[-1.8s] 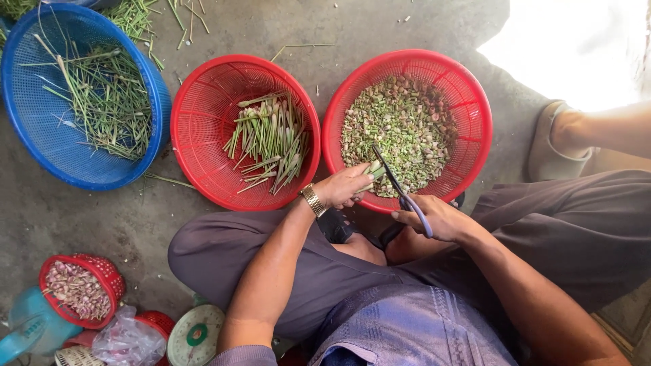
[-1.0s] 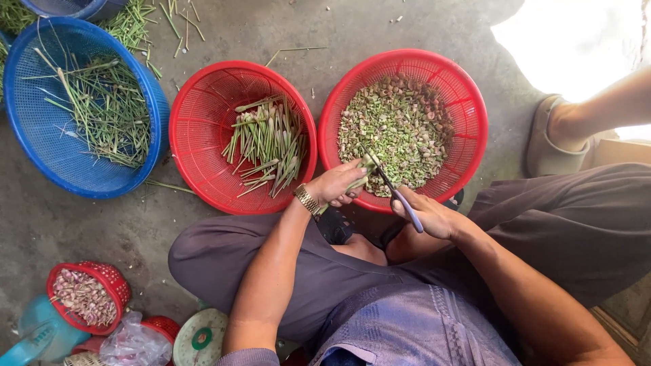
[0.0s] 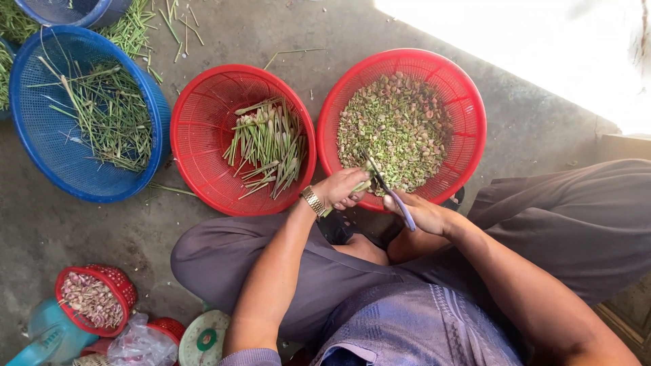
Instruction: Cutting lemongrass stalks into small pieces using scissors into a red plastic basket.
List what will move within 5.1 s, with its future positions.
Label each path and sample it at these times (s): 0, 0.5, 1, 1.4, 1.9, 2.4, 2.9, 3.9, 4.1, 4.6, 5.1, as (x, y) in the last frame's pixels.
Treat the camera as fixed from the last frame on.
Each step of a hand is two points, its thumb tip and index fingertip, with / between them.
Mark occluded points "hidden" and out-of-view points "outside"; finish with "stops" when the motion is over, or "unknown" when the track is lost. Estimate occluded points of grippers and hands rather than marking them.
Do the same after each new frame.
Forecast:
purple-handled scissors: (389, 190) (388, 190) (385, 198) (384, 201) (383, 201) (383, 205) (396, 165) (412, 163) (399, 192) (388, 197) (389, 195)
bunch of green lemongrass stalks: (352, 189) (355, 173) (362, 181) (358, 178) (365, 182) (360, 183) (381, 192) (365, 164) (362, 162) (364, 175) (361, 170)
left hand: (366, 175)/(369, 180) (360, 165)/(361, 173) (369, 193)/(365, 190) (363, 190)/(358, 189) (370, 200)/(368, 191) (366, 197)/(361, 193) (390, 221)/(390, 167) (369, 166)/(368, 174) (366, 164)/(364, 171) (364, 183)/(361, 187) (367, 174)/(363, 178)
right hand: (384, 202)/(393, 213) (381, 203)/(395, 219) (381, 222)/(394, 228) (385, 220)/(399, 229) (377, 211)/(384, 219) (386, 223)/(399, 232) (376, 203)/(382, 190) (402, 176)/(404, 194) (392, 204)/(400, 203) (389, 217)/(402, 225) (381, 203)/(388, 211)

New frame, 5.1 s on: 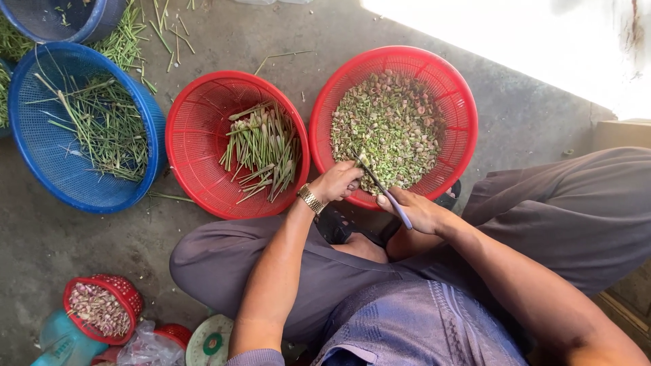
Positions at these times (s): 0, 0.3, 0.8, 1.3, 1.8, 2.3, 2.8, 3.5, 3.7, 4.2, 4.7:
purple-handled scissors: (384, 191) (383, 195) (384, 197) (380, 199) (398, 153) (404, 151) (406, 146) (400, 181) (393, 189) (388, 190) (388, 193)
bunch of green lemongrass stalks: (356, 168) (360, 175) (352, 167) (354, 175) (376, 179) (379, 186) (381, 183) (353, 152) (359, 157) (361, 162) (365, 166)
left hand: (362, 171)/(358, 176) (365, 179)/(361, 185) (358, 168)/(355, 172) (362, 184)/(352, 193) (374, 190)/(369, 186) (384, 193)/(374, 188) (381, 190)/(378, 183) (355, 154)/(353, 161) (361, 159)/(359, 168) (361, 166)/(357, 177) (367, 169)/(365, 182)
right hand: (377, 200)/(385, 208) (381, 210)/(393, 220) (376, 207)/(387, 216) (379, 217)/(395, 224) (379, 184)/(383, 176) (382, 183)/(389, 183) (387, 181)/(392, 178) (394, 188)/(394, 208) (389, 202)/(397, 204) (386, 207)/(401, 215) (375, 208)/(392, 215)

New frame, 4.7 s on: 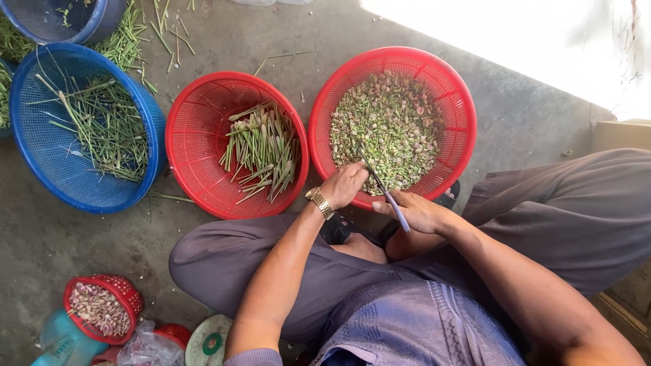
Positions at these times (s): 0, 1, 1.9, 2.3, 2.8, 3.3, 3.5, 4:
purple-handled scissors: (387, 193) (378, 196) (415, 144) (405, 149) (382, 181) (382, 186) (383, 184) (383, 180)
bunch of green lemongrass stalks: (363, 167) (360, 170) (372, 178) (357, 154) (359, 161) (353, 155) (361, 161) (352, 154)
left hand: (365, 169)/(364, 182) (362, 176)/(358, 190) (379, 185)/(380, 172) (359, 158)/(357, 153) (364, 164)/(361, 158) (354, 154)/(351, 150) (363, 162)/(362, 156) (350, 153)/(350, 147)
right hand: (373, 208)/(390, 215) (379, 212)/(393, 218) (387, 172)/(394, 172) (387, 170)/(391, 183) (372, 195)/(387, 206) (377, 194)/(386, 208) (373, 195)/(387, 208) (379, 193)/(387, 208)

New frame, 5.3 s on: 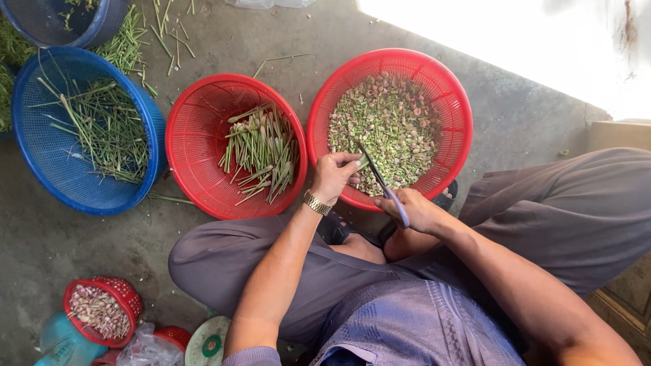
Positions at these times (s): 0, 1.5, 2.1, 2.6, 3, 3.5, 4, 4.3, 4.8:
right hand: (380, 206)/(394, 219) (377, 206)/(393, 218) (374, 204)/(391, 218) (378, 197)/(386, 211) (382, 194)/(387, 212) (378, 201)/(390, 214) (378, 198)/(387, 213) (383, 192)/(389, 212) (379, 201)/(388, 214)

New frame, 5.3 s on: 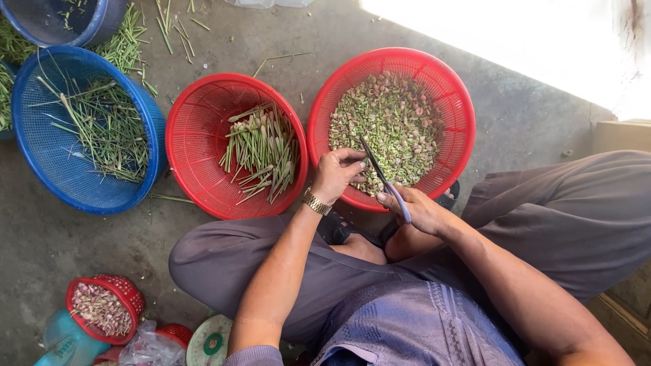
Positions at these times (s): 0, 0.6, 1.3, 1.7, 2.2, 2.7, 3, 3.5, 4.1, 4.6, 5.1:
purple-handled scissors: (386, 182) (384, 181) (391, 184) (391, 174) (387, 173) (386, 174) (388, 176) (394, 169) (394, 174) (388, 179) (389, 177)
bunch of pale thick lemongrass stalks: hidden hidden hidden hidden hidden (280, 178) (269, 177) (336, 163) (349, 163) (349, 163) (346, 176)
left hand: (364, 165)/(365, 156) (360, 161)/(359, 156) (362, 161)/(358, 156) (276, 155)/(272, 157) (281, 181)/(259, 169) (283, 194)/(274, 191) (269, 189)/(264, 189) (339, 168)/(347, 161) (362, 160)/(364, 149) (358, 162)/(355, 153) (359, 158)/(368, 158)
right hand: (379, 199)/(388, 212) (381, 198)/(389, 213) (386, 202)/(402, 217) (380, 194)/(394, 208) (373, 190)/(394, 207) (374, 193)/(395, 209) (377, 196)/(398, 210) (388, 187)/(397, 206) (389, 190)/(401, 200) (390, 201)/(404, 211) (386, 192)/(393, 196)

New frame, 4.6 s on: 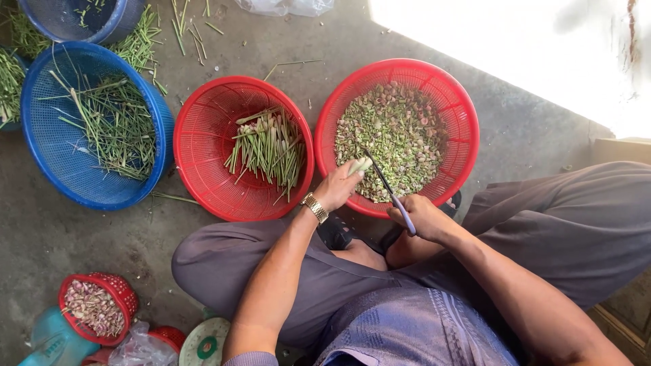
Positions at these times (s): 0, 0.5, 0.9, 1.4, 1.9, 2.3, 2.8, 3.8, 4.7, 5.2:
purple-handled scissors: (391, 192) (392, 190) (389, 192) (394, 195) (391, 193) (387, 201) (390, 195) (384, 201) (392, 202) (405, 165)
bunch of pale thick lemongrass stalks: (352, 174) (349, 187) (350, 179) (356, 185) (353, 177) (361, 185) (349, 169) (346, 171) (376, 199) (385, 197)
left hand: (361, 173)/(358, 165) (363, 169)/(372, 170) (363, 168)/(367, 165) (373, 177)/(377, 177) (366, 168)/(365, 163) (376, 200)/(375, 188) (362, 173)/(359, 174) (354, 178)/(352, 177) (380, 208)/(374, 208) (391, 221)/(401, 179)
right hand: (391, 213)/(405, 224) (388, 204)/(395, 208) (382, 211)/(400, 222) (385, 216)/(398, 223) (386, 208)/(395, 219) (381, 216)/(395, 220) (384, 207)/(395, 218) (377, 213)/(390, 225) (384, 215)/(401, 227) (387, 196)/(390, 190)

